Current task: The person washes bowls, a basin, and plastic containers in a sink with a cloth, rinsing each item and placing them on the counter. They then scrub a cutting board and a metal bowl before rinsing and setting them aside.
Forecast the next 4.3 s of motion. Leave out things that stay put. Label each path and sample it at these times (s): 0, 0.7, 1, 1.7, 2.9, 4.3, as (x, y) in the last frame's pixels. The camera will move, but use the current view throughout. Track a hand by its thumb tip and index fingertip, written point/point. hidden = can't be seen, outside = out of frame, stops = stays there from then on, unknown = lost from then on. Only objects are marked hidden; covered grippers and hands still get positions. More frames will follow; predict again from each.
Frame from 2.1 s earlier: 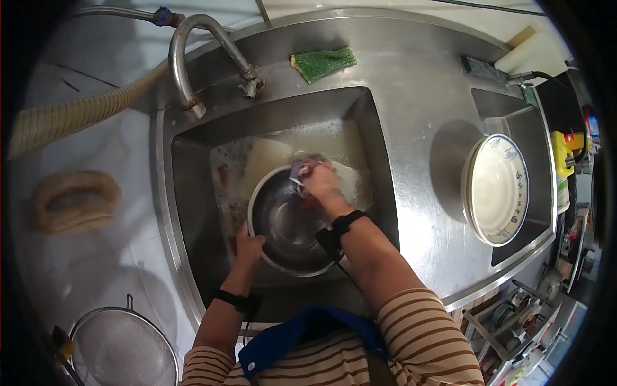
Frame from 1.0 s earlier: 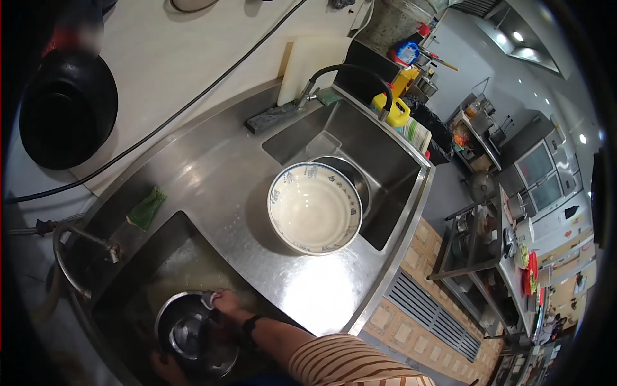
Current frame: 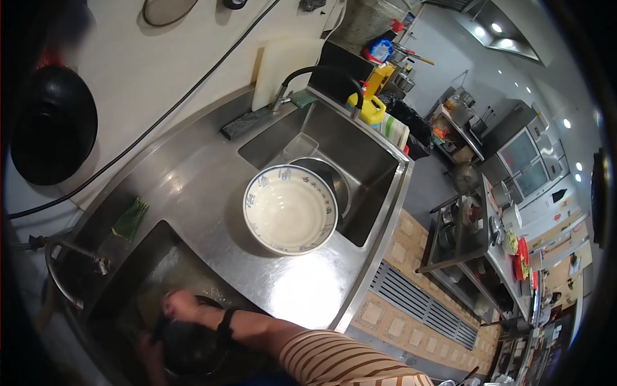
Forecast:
stainless steel basin: (193, 340) (174, 318) (190, 333) (198, 313) (182, 330) (199, 350)
pink and purple dishcloth: (170, 303) (206, 322) (190, 294) (211, 302) (207, 280) (162, 302)
left hand: (153, 341)/(147, 337) (156, 355)/(150, 355) (156, 340)/(148, 330) (181, 341)/(178, 339) (163, 359)/(155, 341) (168, 344)/(175, 340)
right hand: (172, 309)/(170, 305) (205, 317)/(207, 315) (172, 302)/(171, 298) (203, 311)/(200, 298) (197, 295)/(193, 284) (168, 314)/(166, 313)

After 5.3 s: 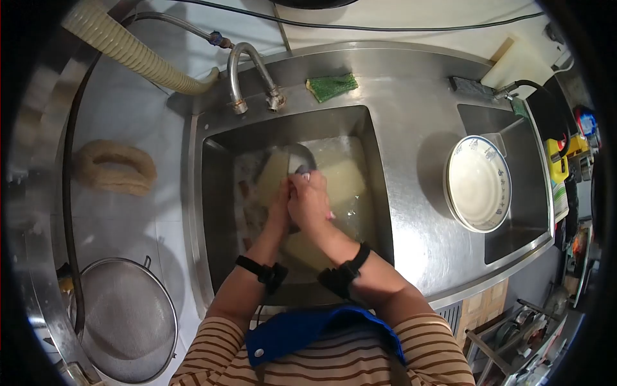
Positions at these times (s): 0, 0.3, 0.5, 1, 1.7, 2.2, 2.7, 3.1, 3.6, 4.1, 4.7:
stainless steel basin: (300, 166) (278, 186) (280, 191) (283, 225) (504, 169) (502, 202) (497, 188) (492, 178) stops
pink and purple dishcloth: (307, 175) (315, 192) (310, 208) (332, 187) (347, 211) (347, 211) (347, 211) (333, 199) (342, 201) (314, 211) (331, 192)
stack of blue-patterned white bowls: (478, 183) (478, 183) (478, 183) (478, 183) (478, 183) (478, 183) (468, 156) (432, 90) stops
white rectangular tray: hidden hidden hidden hidden hidden (319, 248) (319, 248) (321, 248) (306, 236) (325, 228) (299, 212)
left hand: (285, 179)/(301, 187) (262, 179)/(270, 185) (261, 184)/(269, 190) (269, 219)/(270, 212) (477, 293)/(509, 283) (319, 225)/(319, 212) (286, 238)/(283, 233) (298, 240)/(297, 237) (283, 218)/(281, 217) (293, 209)/(306, 211) (284, 205)/(289, 202)
right hand: (296, 187)/(293, 181) (310, 193)/(310, 191) (317, 200)/(316, 197) (321, 199)/(325, 190) (530, 262)/(530, 251) (510, 222)/(504, 221) (480, 185)/(476, 183) (343, 193)/(350, 175) (336, 199)/(342, 201) (302, 224)/(302, 214) (314, 212)/(316, 206)

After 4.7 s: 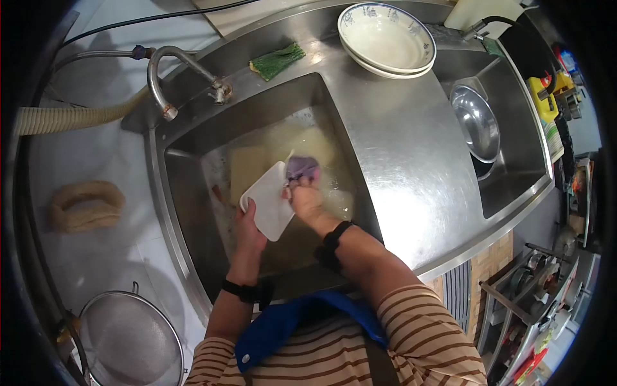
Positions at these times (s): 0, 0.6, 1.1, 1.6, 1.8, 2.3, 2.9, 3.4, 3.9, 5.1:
pink and purple dishcloth: (302, 171) (280, 206) (283, 192) (308, 185) (325, 212) (326, 186) (321, 177) (333, 175) (293, 193) (281, 201)
white rectangular tray: (269, 201) (258, 190) (250, 200) (265, 204) (340, 173) (428, 108) stops
white rectangular tray: hidden hidden hidden hidden hidden (301, 215) (296, 201) (293, 192) (327, 210) (273, 181)
left hand: (251, 198)/(257, 193) (243, 194)/(252, 195) (240, 201)/(238, 195) (243, 212)/(243, 204) (300, 222)/(304, 210) (279, 193)/(274, 188) (301, 212)/(296, 205) (267, 193)/(262, 187) (270, 192)/(277, 192) (247, 175)/(253, 170)
right hand: (288, 196)/(289, 189) (270, 192)/(274, 193) (275, 190)/(279, 188) (301, 189)/(306, 184) (321, 194)/(329, 187) (320, 177)/(326, 174) (315, 179)/(317, 186) (332, 170)/(336, 171) (277, 192)/(280, 186) (275, 219)/(277, 211)

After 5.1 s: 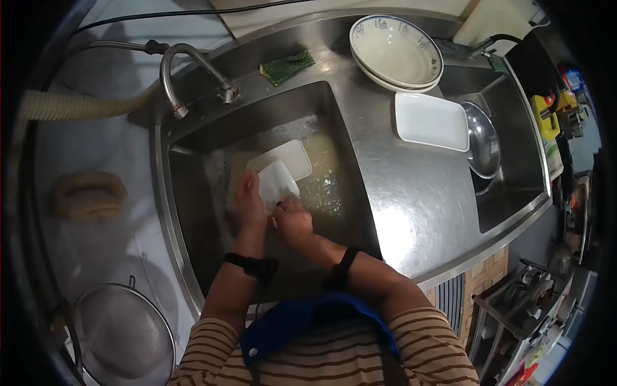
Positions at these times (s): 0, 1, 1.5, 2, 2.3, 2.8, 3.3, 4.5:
pink and purple dishcloth: (282, 205) (271, 179) (315, 205) (317, 196) (319, 191) (321, 183) (314, 182) hidden
white rectangular tray: (277, 185) (276, 195) (443, 148) (444, 121) (418, 128) stops
white rectangular tray: (285, 159) (285, 159) (285, 159) (285, 159) (285, 159) (285, 159) (281, 171) (269, 188)
left hand: (251, 177)/(256, 173) (257, 203)/(258, 198) (386, 162)/(397, 156) (398, 135)/(409, 127) (353, 158)/(365, 142) (296, 190)/(293, 191) (287, 193)/(283, 189) (254, 195)/(251, 182)
right hand: (275, 222)/(278, 214) (269, 194)/(269, 185) (313, 205)/(316, 203) (303, 204)/(311, 197) (301, 211)/(306, 198) (316, 185)/(320, 184) (293, 191)/(295, 183) (262, 217)/(267, 217)

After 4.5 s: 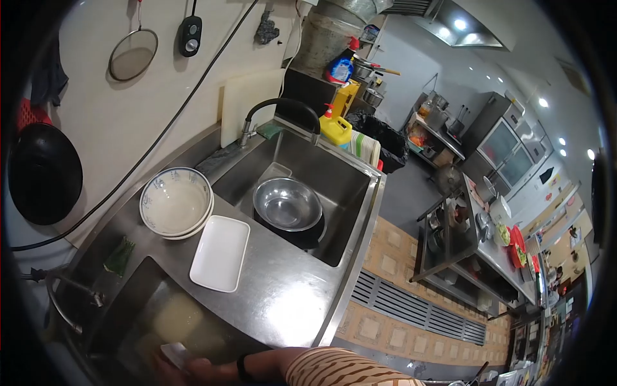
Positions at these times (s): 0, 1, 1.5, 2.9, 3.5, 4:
pink and purple dishcloth: hidden (176, 344) hidden (189, 334) (194, 330) (198, 357)
white rectangular tray: (175, 355) (179, 368) (207, 293) (220, 252) stops
white rectangular tray: (177, 317) (177, 317) (177, 317) (185, 347) (197, 364) (184, 350)
left hand: (167, 367)/(157, 358) (179, 374)/(175, 368) (211, 335)/(211, 327) (187, 363)/(183, 363) (182, 364)/(188, 358) (172, 354)/(174, 349)
right hand: (184, 379)/(187, 377) (178, 352)/(176, 350) (207, 344)/(209, 339) (187, 341)/(185, 337) (188, 348)/(186, 344) (195, 377)/(192, 371)

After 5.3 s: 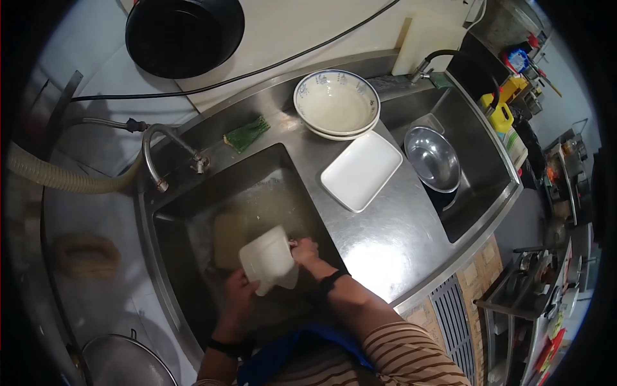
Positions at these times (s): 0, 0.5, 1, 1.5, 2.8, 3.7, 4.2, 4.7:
pink and purple dishcloth: (293, 244) (299, 272) (285, 243) (292, 236) (271, 253) (256, 243) (273, 246) (297, 242)
white rectangular tray: (267, 259) (361, 175) stops
white rectangular tray: (286, 277) (286, 277) (286, 277) (287, 265) (262, 239) (244, 245) (257, 261) (262, 252)
left hand: (258, 281)/(257, 267) (317, 210)/(324, 202) (257, 265)/(252, 260) (270, 259)/(270, 256) (245, 236)/(245, 233) (246, 258)/(244, 250) (255, 268)/(249, 258) (250, 271)/(246, 259)
right hand: (290, 246)/(292, 245) (284, 249)/(286, 246) (282, 244)/(285, 239) (288, 241)/(291, 235) (261, 271)/(264, 267) (253, 252)/(252, 249) (265, 251)/(266, 245) (298, 243)/(298, 239)

